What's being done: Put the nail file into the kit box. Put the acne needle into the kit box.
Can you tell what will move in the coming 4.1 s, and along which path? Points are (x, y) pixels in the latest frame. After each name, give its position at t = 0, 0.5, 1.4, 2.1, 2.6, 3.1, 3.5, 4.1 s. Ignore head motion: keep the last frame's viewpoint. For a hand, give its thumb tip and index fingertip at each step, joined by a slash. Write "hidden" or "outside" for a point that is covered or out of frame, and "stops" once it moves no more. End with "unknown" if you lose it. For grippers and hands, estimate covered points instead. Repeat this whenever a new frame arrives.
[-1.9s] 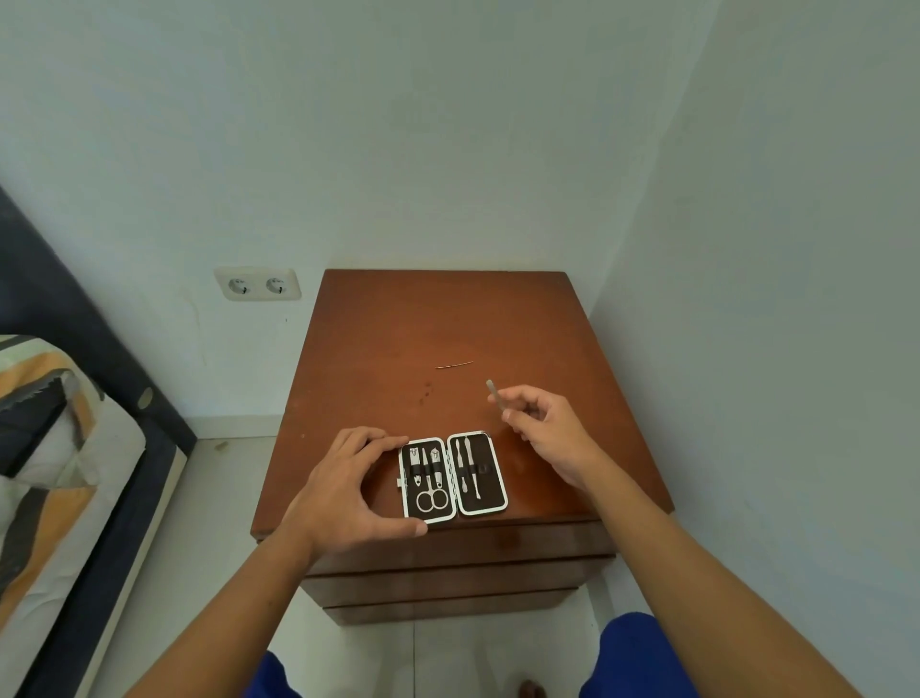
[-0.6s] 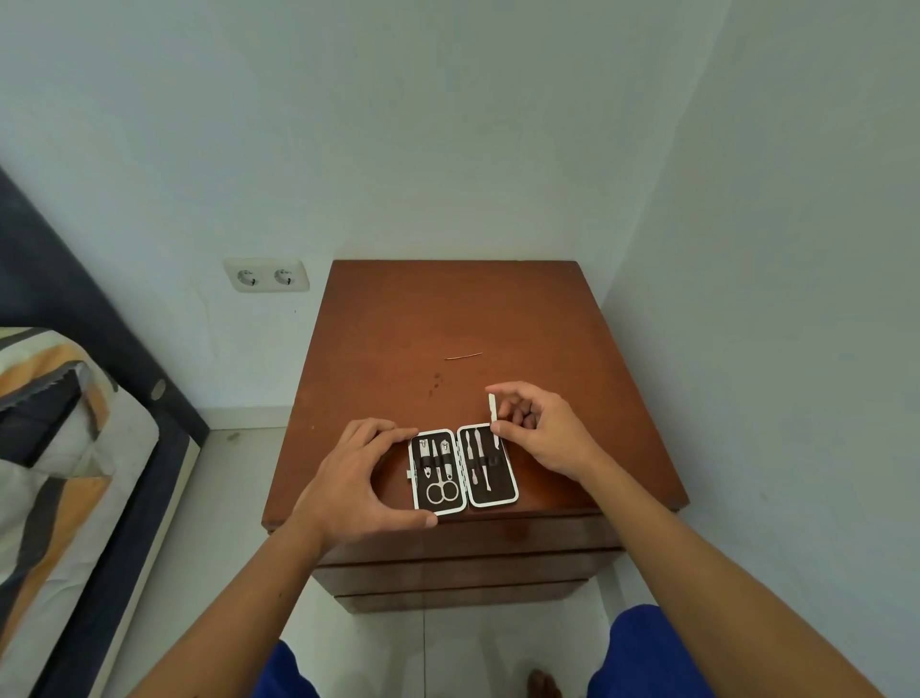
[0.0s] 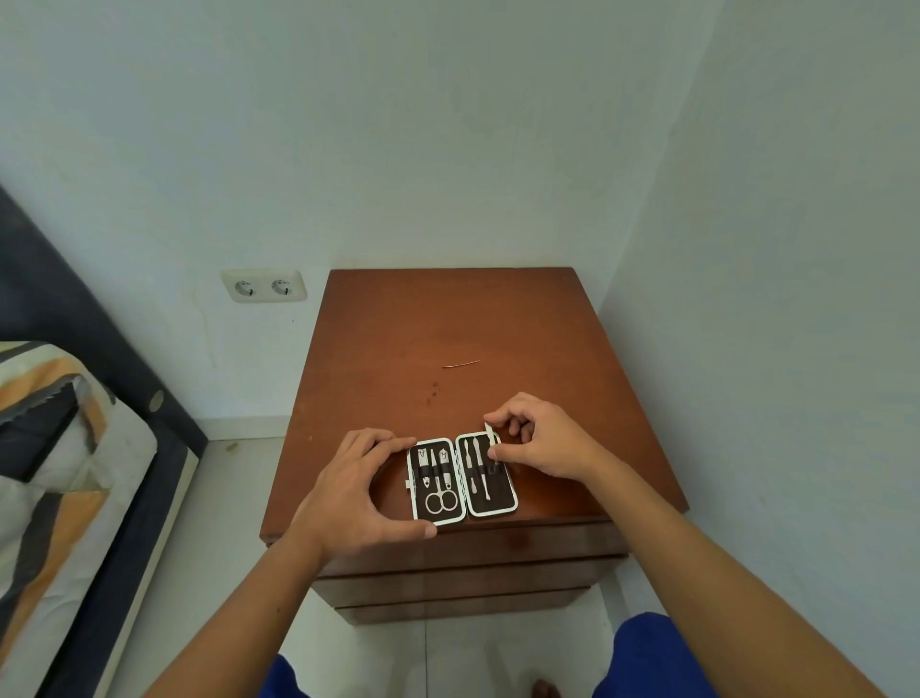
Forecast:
thin metal acne needle: (461, 364) (461, 364) (461, 364) (461, 364) (461, 364) (461, 371) (482, 398) (513, 487)
right hand: (489, 453)/(486, 423) (490, 455)/(492, 438) (495, 454)/(490, 445) (497, 421)/(493, 403) (479, 365)/(474, 358) (484, 363)/(479, 369) (510, 397)/(503, 398) (540, 490)/(537, 485)

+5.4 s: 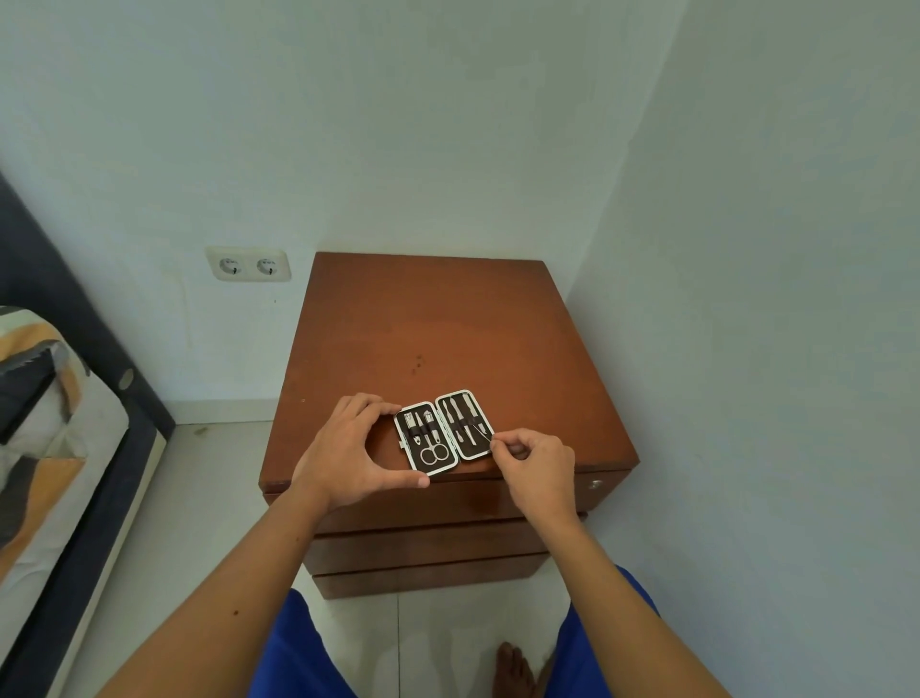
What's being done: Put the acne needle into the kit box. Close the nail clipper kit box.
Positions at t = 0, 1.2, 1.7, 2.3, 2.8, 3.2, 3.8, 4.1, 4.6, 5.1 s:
thin metal acne needle: (484, 436) (471, 425) (472, 423) (471, 423) hidden hidden hidden hidden hidden hidden
left hand: (430, 477)/(401, 405) (431, 477)/(402, 405) (430, 476)/(403, 404) (429, 477)/(402, 402) (430, 477)/(402, 414) (422, 459)/(401, 419) (421, 463)/(407, 396) (416, 451)/(407, 417) stops
right hand: (498, 439)/(491, 441) (483, 441)/(459, 408) (479, 433)/(456, 400) (480, 433)/(464, 385) (469, 429)/(465, 396) (457, 403)/(429, 382) (451, 411)/(443, 393) (457, 453)/(449, 424) (462, 446)/(460, 408) (458, 447)/(458, 409)

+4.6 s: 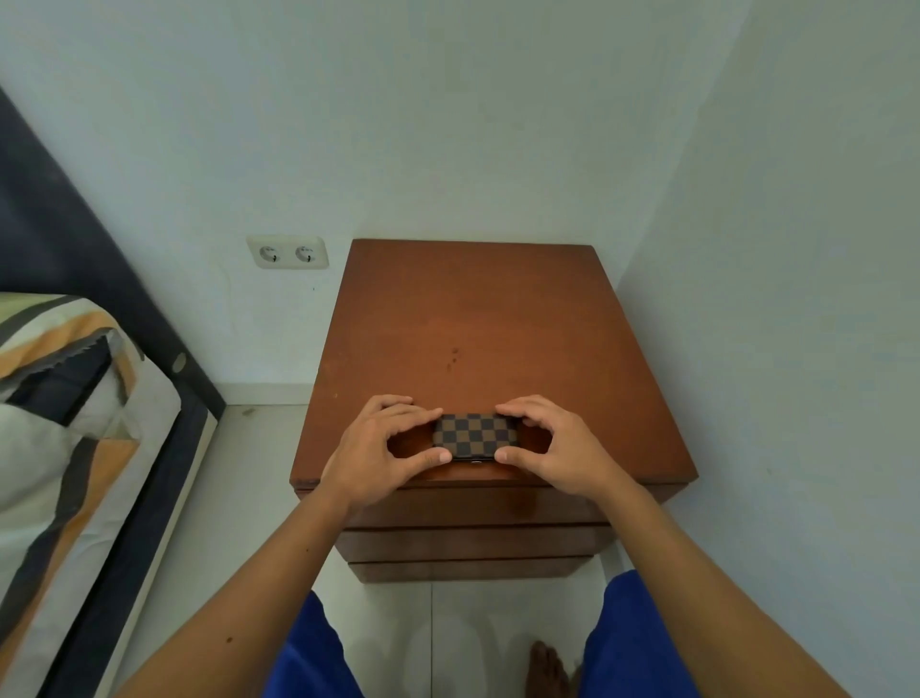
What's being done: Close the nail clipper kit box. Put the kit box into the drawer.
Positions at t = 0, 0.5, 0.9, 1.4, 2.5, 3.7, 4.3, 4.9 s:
checkered manicure kit box: (474, 438) (474, 437) (476, 438) (475, 437) (475, 437) (475, 437) (472, 437) (501, 520)
brown wooden drawer: (480, 507) (480, 507) (480, 507) (480, 507) (499, 555) (493, 604) stops
left hand: (446, 452)/(437, 408) (446, 455)/(440, 409) (446, 449)/(437, 403) (350, 487)/(320, 439) (344, 560)/(299, 520) (422, 503)/(381, 416) (420, 471)/(390, 406) (418, 469)/(389, 409)
right hand: (497, 451)/(497, 409) (494, 452)/(495, 410) (497, 456)/(502, 410) (618, 481)/(652, 438) (664, 568)/(707, 514) (511, 480)/(539, 400) (475, 463)/(488, 410) (503, 555)/(511, 482)

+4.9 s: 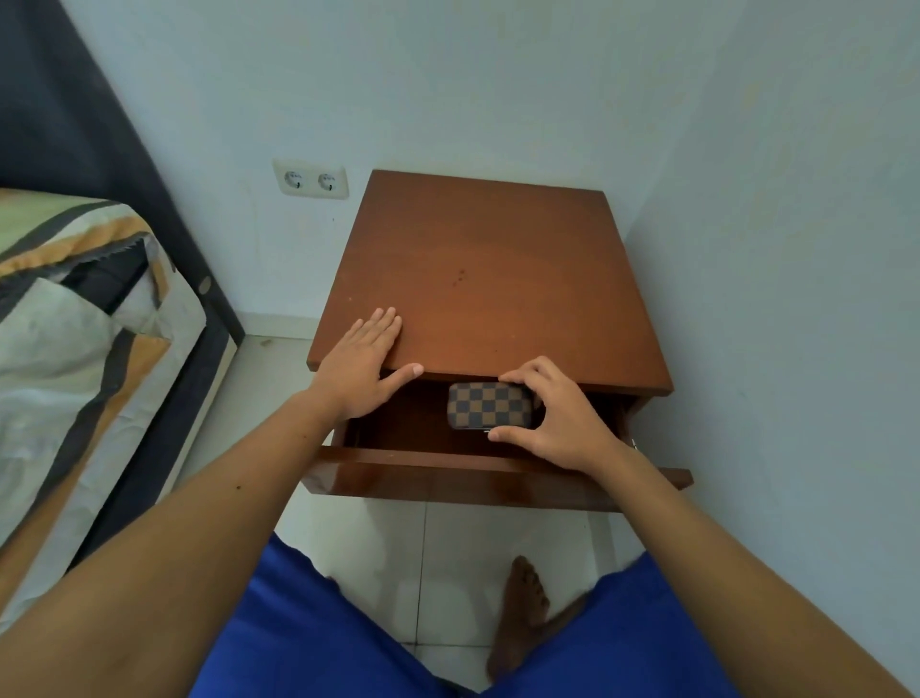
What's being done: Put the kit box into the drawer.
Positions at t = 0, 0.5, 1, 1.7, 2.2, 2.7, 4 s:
checkered manicure kit box: (490, 406) (475, 433) (464, 437) (465, 437) (465, 434) (465, 434) hidden
brown wooden drawer: (483, 481) (483, 481) (483, 481) (483, 481) (483, 481) (476, 480) (474, 407)
left hand: (420, 362)/(398, 312) (421, 361)/(399, 311) (419, 360)/(398, 308) (418, 362)/(398, 311) (421, 361)/(400, 310) (416, 445)/(402, 318) (411, 375)/(398, 331)
right hand: (489, 432)/(502, 378) (479, 455)/(480, 408) (471, 460)/(473, 416) (471, 463)/(473, 417) (489, 468)/(483, 409) (518, 476)/(532, 343) (518, 393)/(532, 355)

